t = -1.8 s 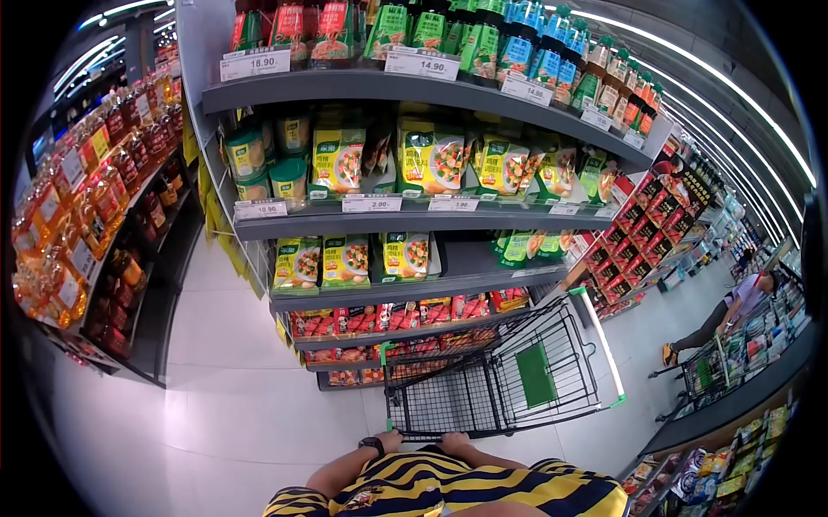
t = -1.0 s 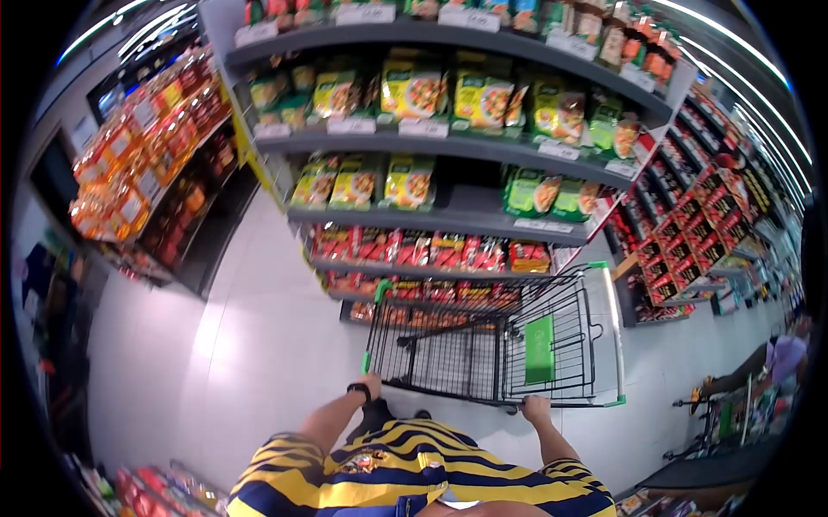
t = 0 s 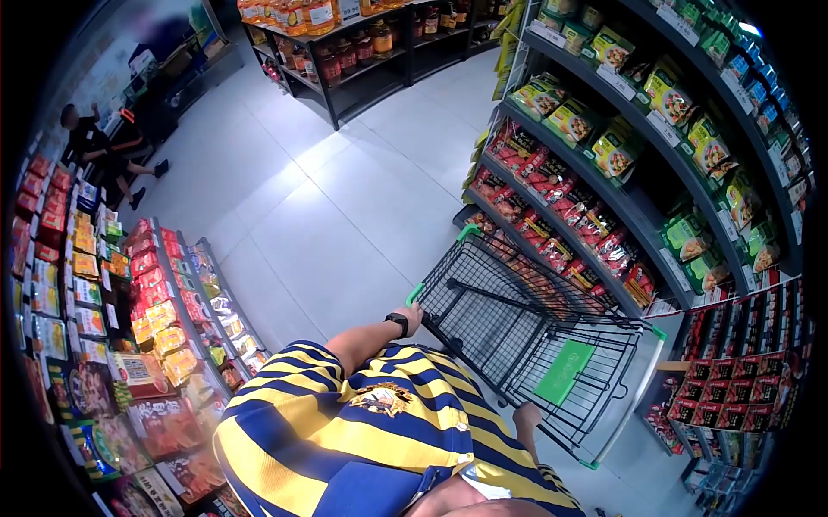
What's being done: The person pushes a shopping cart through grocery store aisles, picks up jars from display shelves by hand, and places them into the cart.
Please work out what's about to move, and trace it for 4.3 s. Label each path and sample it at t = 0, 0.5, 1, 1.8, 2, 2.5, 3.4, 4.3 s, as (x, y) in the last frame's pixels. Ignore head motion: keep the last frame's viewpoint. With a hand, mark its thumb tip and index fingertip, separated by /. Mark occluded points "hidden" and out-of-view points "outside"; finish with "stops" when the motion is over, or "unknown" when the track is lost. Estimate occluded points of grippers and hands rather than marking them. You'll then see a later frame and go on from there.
black wire shopping cart with green trim: (517, 333) (464, 307) (422, 278) (407, 246) (408, 245) (393, 265) (342, 248) (312, 221)
left hand: (420, 314)/(415, 313) (389, 342)/(395, 329) (389, 340)/(400, 320) (419, 327)/(410, 317) (410, 321)/(399, 312) (385, 332)/(372, 323) (340, 318)/(333, 313) (300, 297)/(296, 293)
right hand: (522, 409)/(522, 410) (482, 394)/(485, 393) (438, 352)/(446, 342) (450, 333)/(463, 322) (437, 334)/(450, 327) (438, 351)/(448, 341) (362, 349)/(366, 336) (351, 300)/(371, 294)

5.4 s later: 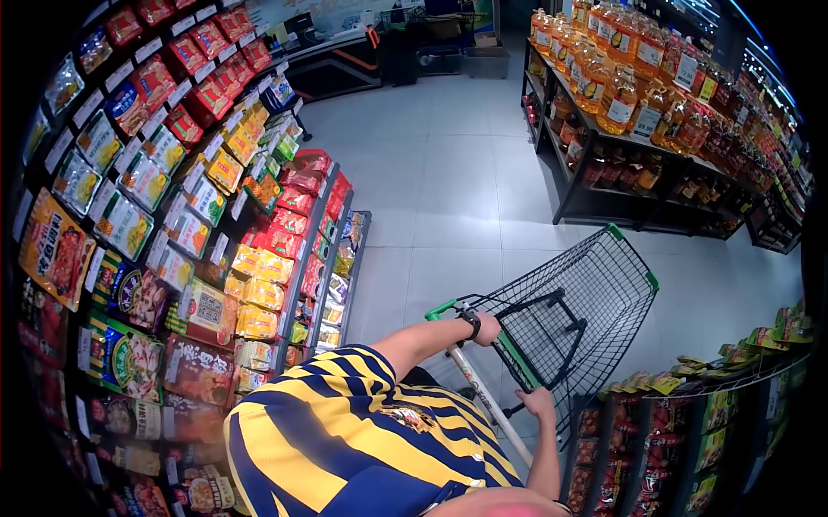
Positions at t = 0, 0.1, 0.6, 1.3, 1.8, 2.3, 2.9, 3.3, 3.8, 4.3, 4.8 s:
black wire shopping cart with green trim: (563, 321) (567, 314) (584, 289) (598, 265) (637, 280) (655, 276) (664, 264) (663, 258) stops
left hand: (487, 340)/(484, 337) (490, 333)/(488, 331) (519, 299)/(518, 298) (542, 262)/(542, 261) (568, 258)/(568, 256) (592, 256)/(591, 253) (608, 254)/(605, 249) (608, 246)/(605, 243) (602, 243)/(599, 242) stops
right hand: (517, 393)/(528, 398) (521, 387)/(531, 391) (542, 354)/(551, 361) (553, 316)/(561, 323) (576, 309)/(584, 316) (602, 304)/(607, 312) (615, 294)/(620, 305) (613, 281)/(616, 293) stops

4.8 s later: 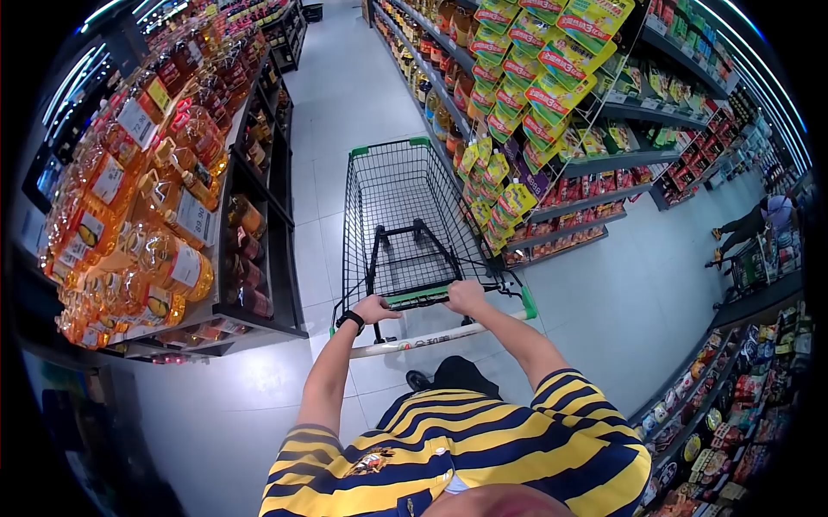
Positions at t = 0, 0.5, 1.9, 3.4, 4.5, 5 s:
black wire shopping cart with green trim: (405, 226) (403, 228) (400, 198) (388, 117) (376, 88) (378, 75)
left hand: (399, 317)/(385, 312) (398, 316)/(383, 308) (403, 285)/(388, 283) (388, 174)/(375, 179) (364, 125)/(356, 129) (368, 108)/(360, 111)
right hand: (447, 302)/(455, 296) (443, 302)/(454, 296) (447, 272)/(456, 265) (421, 164)/(429, 160) (393, 122)/(404, 120) (398, 109)/(404, 107)

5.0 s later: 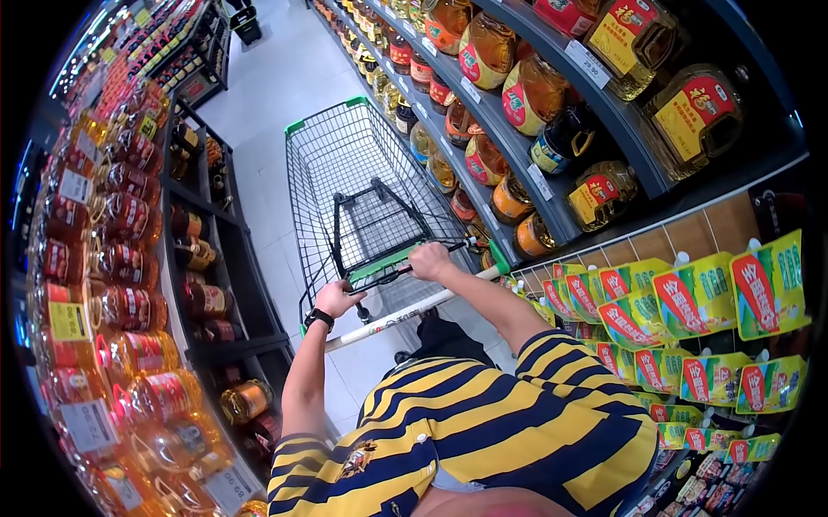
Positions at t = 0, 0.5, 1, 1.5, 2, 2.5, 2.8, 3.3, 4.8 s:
black wire shopping cart with green trim: (356, 196) (354, 157) (343, 146) (333, 145) (323, 148) (335, 140) (342, 137) (347, 130) (341, 110)
left hand: (364, 296)/(348, 289) (356, 247)/(340, 246) (349, 227)/(335, 226) (326, 225)/(316, 224) (308, 228)/(298, 224) (314, 227)/(304, 223) (326, 222)/(315, 219) (341, 209)/(328, 209) (338, 181)/(325, 185)
right hand: (410, 270)/(418, 261) (401, 223)/(407, 216) (394, 206)/(402, 200) (374, 211)/(384, 204) (357, 217)/(366, 210) (362, 214)/(370, 205) (375, 207)/(382, 200) (388, 193)/(395, 185) (380, 169)/(388, 163)

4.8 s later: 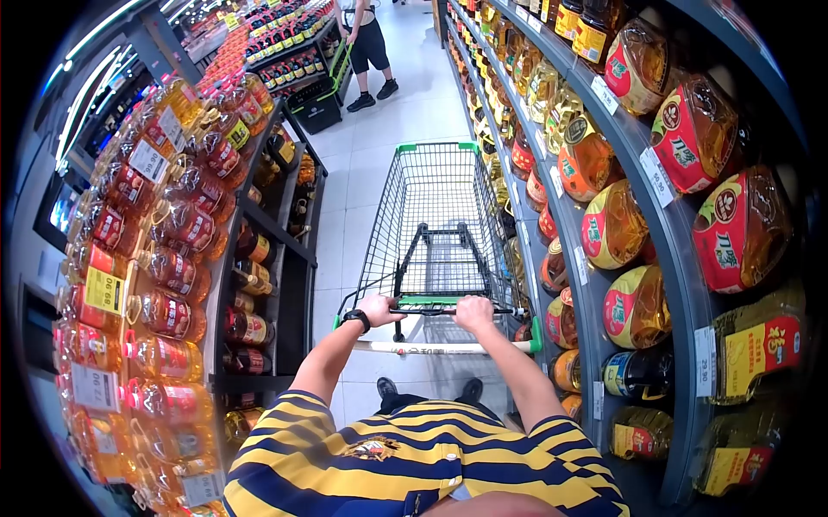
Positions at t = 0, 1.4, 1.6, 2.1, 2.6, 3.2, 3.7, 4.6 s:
black wire shopping cart with green trim: (436, 230) (408, 155) (410, 140) (407, 108) (400, 87) (400, 71) (402, 56) (407, 45)
left hand: (405, 317)/(392, 310) (392, 220)/(380, 218) (393, 200)/(380, 199) (393, 158)/(381, 159) (389, 126)/(379, 128) (387, 102)/(377, 105) (389, 84)/(383, 86) (396, 67)/(389, 69)
right hand: (454, 316)/(465, 310) (430, 221)/(448, 221) (433, 203)/(445, 200) (426, 156)/(439, 155) (420, 124)/(431, 122) (415, 102)/(424, 100) (415, 82)/(423, 80) (420, 65)/(425, 63)

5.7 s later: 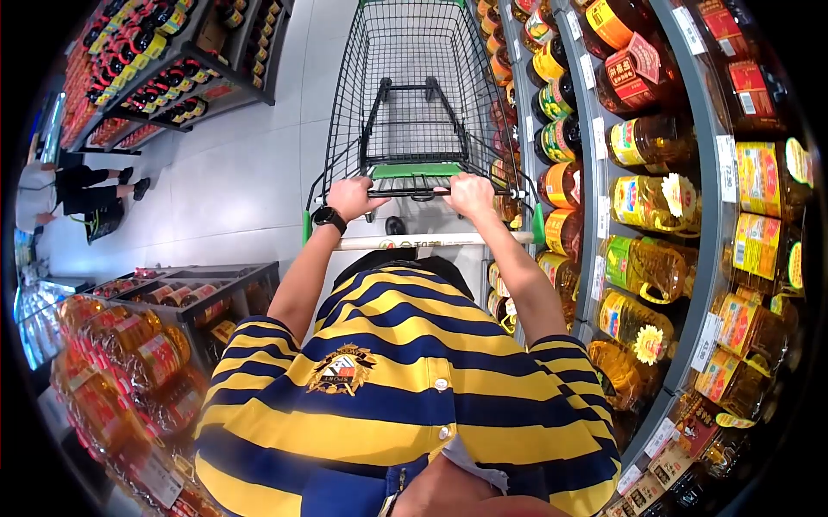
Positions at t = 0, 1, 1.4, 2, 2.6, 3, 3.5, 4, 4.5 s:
black wire shopping cart with green trim: (414, 93) outside outside outside outside outside outside outside outside
left hand: (386, 200)/(368, 187) (386, 48)/(368, 47) (385, 12)/(367, 14) outside outside outside outside outside outside
right hand: (438, 190)/(457, 186) (433, 42)/(449, 41) (429, 6)/(444, 5) outside outside outside outside outside outside

